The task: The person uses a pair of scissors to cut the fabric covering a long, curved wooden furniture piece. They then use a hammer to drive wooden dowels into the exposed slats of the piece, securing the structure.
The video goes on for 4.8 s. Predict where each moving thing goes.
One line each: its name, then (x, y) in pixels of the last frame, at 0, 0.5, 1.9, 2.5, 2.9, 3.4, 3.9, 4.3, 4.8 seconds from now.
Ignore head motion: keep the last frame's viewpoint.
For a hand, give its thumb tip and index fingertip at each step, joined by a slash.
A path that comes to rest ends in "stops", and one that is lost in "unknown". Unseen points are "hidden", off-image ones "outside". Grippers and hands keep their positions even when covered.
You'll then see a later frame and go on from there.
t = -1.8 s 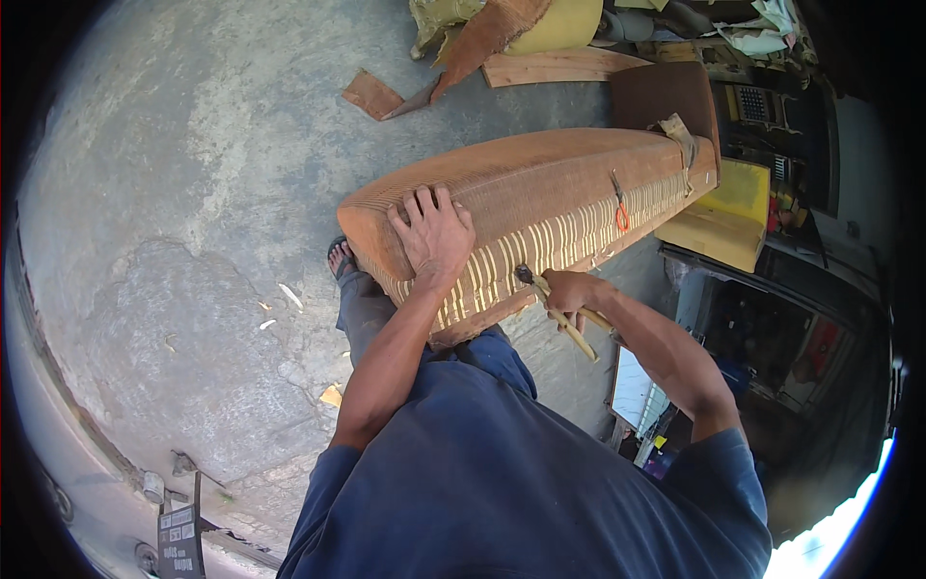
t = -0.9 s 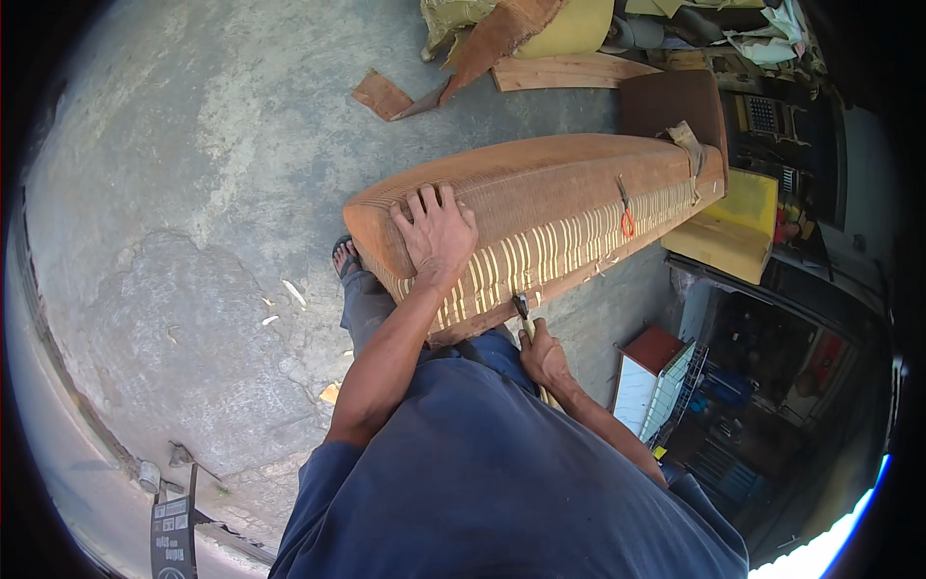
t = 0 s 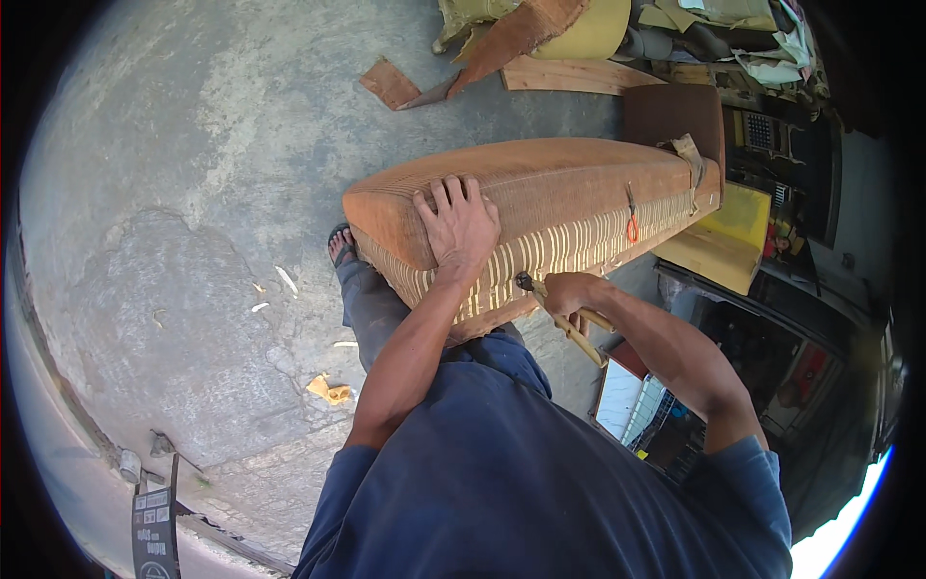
pincers with pale yellow handles: (557, 310) (556, 313) (541, 357) (542, 321) (536, 354) (536, 319) (527, 348) (559, 305) (562, 294)
right hand: (561, 309)/(564, 312) (536, 311)/(546, 317) (529, 351)/(527, 341) (512, 310)/(534, 320) (518, 347)/(519, 340) (507, 314)/(522, 324) (530, 354)/(528, 333) (536, 312)/(536, 291) (533, 299)/(538, 279)

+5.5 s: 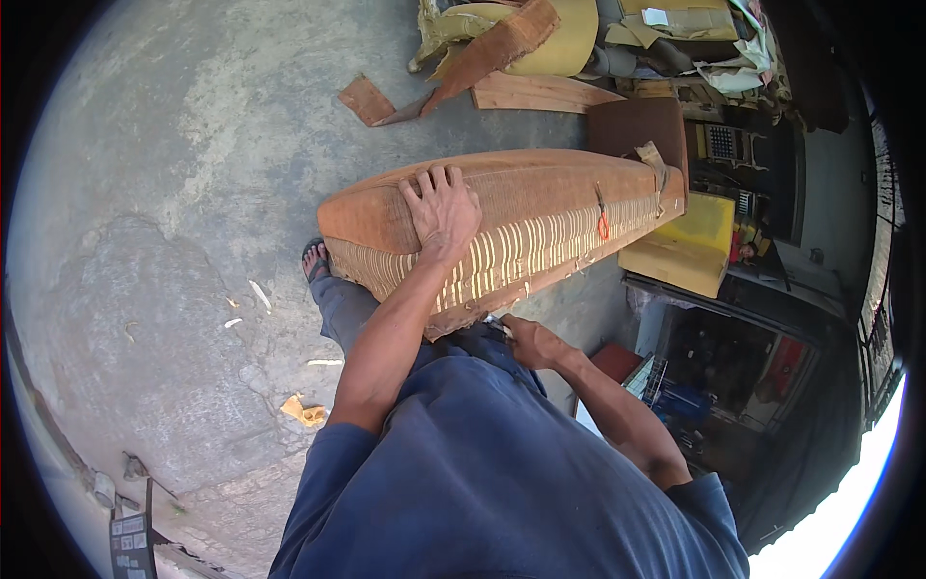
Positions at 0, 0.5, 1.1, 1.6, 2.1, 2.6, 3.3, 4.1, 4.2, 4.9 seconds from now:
pincers with pale yellow handles: (509, 333) (531, 335) (542, 358) (526, 367) (545, 356) (536, 351) (582, 347) (532, 338) (527, 339) (559, 295)
left hand: (468, 190)/(450, 171) (506, 298)/(516, 267) (530, 304)/(538, 278) (555, 282)/(562, 259) (549, 319)/(558, 302) (457, 347)/(461, 315) (457, 328)/(450, 321) (448, 287)/(458, 249) (447, 285)/(458, 250) (440, 301)/(451, 251)
right hand: (510, 339)/(503, 321) (505, 345)/(504, 335) (516, 348)/(515, 343) (494, 368)/(494, 369) (517, 347)/(516, 347) (505, 349)/(507, 350) (545, 346)/(543, 337) (506, 346)/(502, 334) (502, 349)/(498, 338) (530, 290)/(530, 277)

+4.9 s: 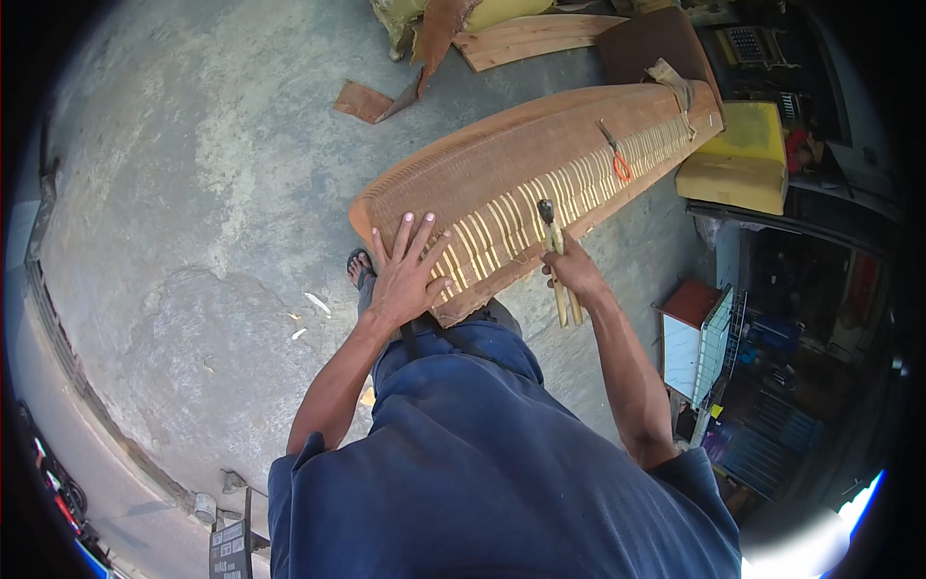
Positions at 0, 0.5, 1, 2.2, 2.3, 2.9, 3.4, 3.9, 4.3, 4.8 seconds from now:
pincers with pale yellow handles: (558, 259) (573, 161) stops
orange-handled scissors: (615, 153) (607, 145) (601, 240) (586, 253) (584, 255) (581, 251) (573, 261) (575, 263) (581, 257) (577, 255)
left hand: (449, 285)/(446, 235) (450, 257)/(442, 224) (525, 199)/(528, 164) (491, 183)/(497, 162) stops
right hand: (542, 254)/(544, 238) (598, 155)/(616, 145) (585, 237)/(568, 231) (568, 257)/(555, 260) (567, 257)/(554, 260) (564, 252)/(551, 258) (556, 262)/(547, 270) (558, 261)/(544, 266) (564, 253)/(552, 260) (559, 252)/(546, 249)

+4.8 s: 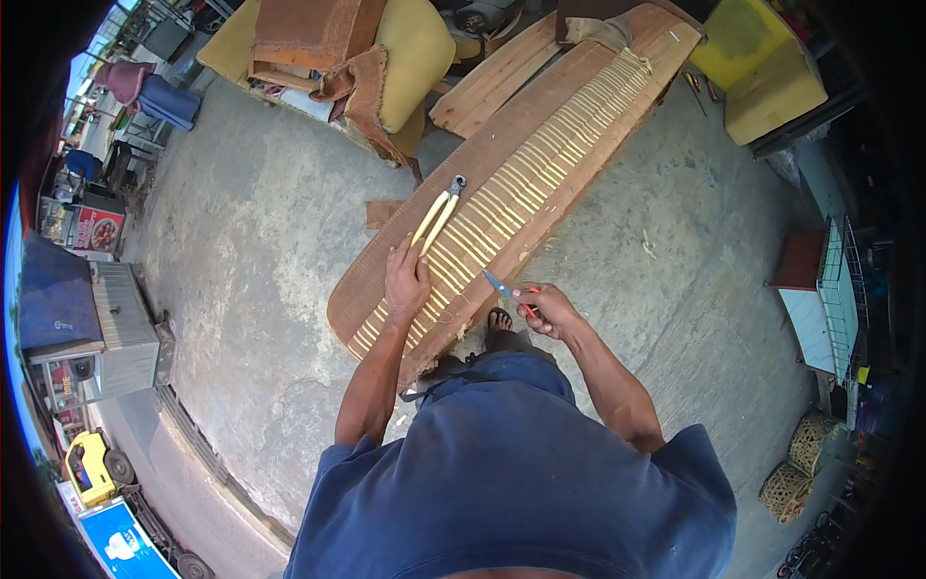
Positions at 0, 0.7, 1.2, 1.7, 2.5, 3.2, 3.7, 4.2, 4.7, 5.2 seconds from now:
pincers with pale yellow handles: (438, 216) (438, 216) (448, 204) (599, 353) (569, 353) (543, 337) (560, 338) (573, 246) (537, 203) (537, 203)
orange-handled scissors: (512, 292) (556, 301) (542, 294) (545, 295) (542, 297) (544, 292) (543, 296) (540, 294) (530, 303) (514, 306)
left hand: (425, 259)/(422, 240) (527, 302)/(530, 287) (532, 300)/(533, 290) (532, 297)/(536, 287) (530, 298)/(534, 289) (532, 293)/(537, 280) (531, 295)/(539, 279) (529, 295)/(537, 279) (414, 260)/(400, 238) (415, 260)/(401, 238)
right hand: (516, 293)/(510, 294) (500, 227)/(525, 211) (431, 239)/(467, 213) (562, 352)/(582, 347) (542, 360)/(564, 356) (529, 359)/(548, 349) (540, 360)/(558, 351) (562, 275)/(587, 257) (533, 297)/(530, 307) (515, 316)/(521, 314)

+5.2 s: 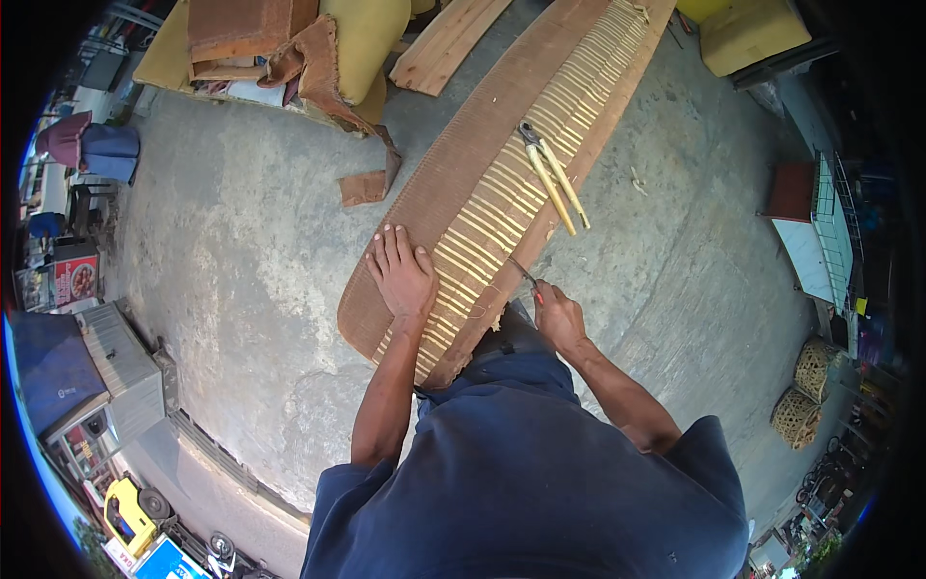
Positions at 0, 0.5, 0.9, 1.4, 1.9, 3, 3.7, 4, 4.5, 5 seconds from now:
orange-handled scissors: (532, 282) (533, 296) (526, 295) (525, 295) (534, 306) (533, 303) (520, 298) (523, 303) (525, 297) (533, 298)
left hand: (419, 250)/(398, 227) (377, 238)/(368, 237) (378, 239)/(372, 243) (376, 243)/(366, 243) (530, 302)/(542, 277) (529, 294)/(541, 271) (471, 297)/(465, 279) (474, 295)/(468, 277) (481, 300)/(476, 278) (503, 311)/(512, 280)
right hand: (535, 293)/(540, 289) (536, 304)/(534, 311) (530, 301)/(528, 309) (529, 300)/(528, 306) (531, 296)/(536, 276) (540, 300)/(532, 307) (522, 312)/(522, 312) (527, 308)/(524, 316) (525, 299)/(522, 305) (634, 354)/(611, 347)

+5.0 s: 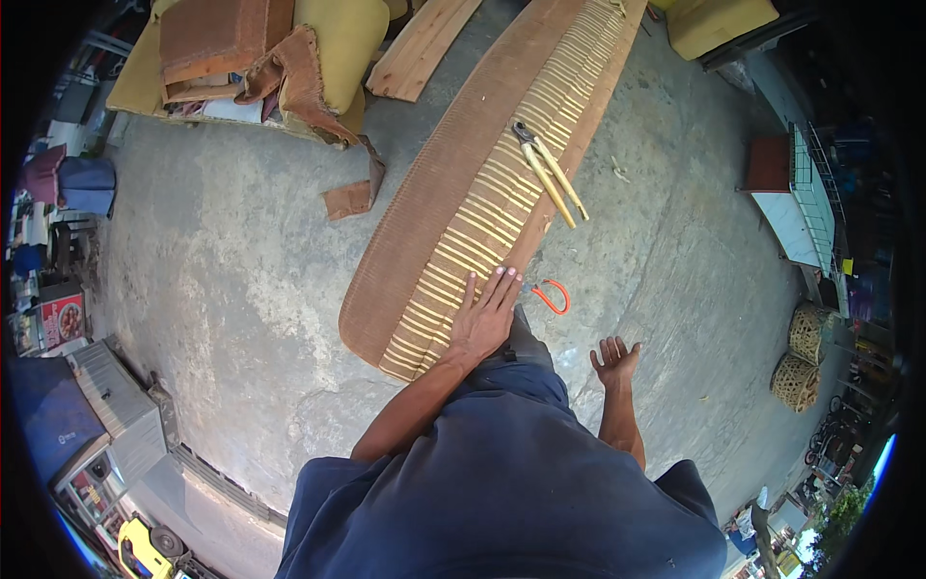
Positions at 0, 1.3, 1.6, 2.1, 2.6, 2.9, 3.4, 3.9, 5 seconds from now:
orange-handled scissors: (540, 291) (533, 307) (532, 315) (531, 303) (533, 301) (529, 295) (522, 312) (520, 323) (517, 326)
left hand: (512, 307)/(518, 275) (510, 312)/(519, 282) (509, 317)/(521, 293) (510, 310)/(515, 285) (509, 309)/(514, 282) (510, 308)/(517, 281) (505, 312)/(515, 286) (488, 332)/(498, 304) (490, 330)/(499, 301)
right hand: (638, 336)/(614, 333) (529, 312)/(535, 325) (522, 308)/(522, 320) (552, 277)/(537, 273) (589, 286)/(569, 284) (531, 295)/(523, 301) (517, 313)/(520, 307) (513, 320)/(506, 325) (581, 316)/(555, 313)

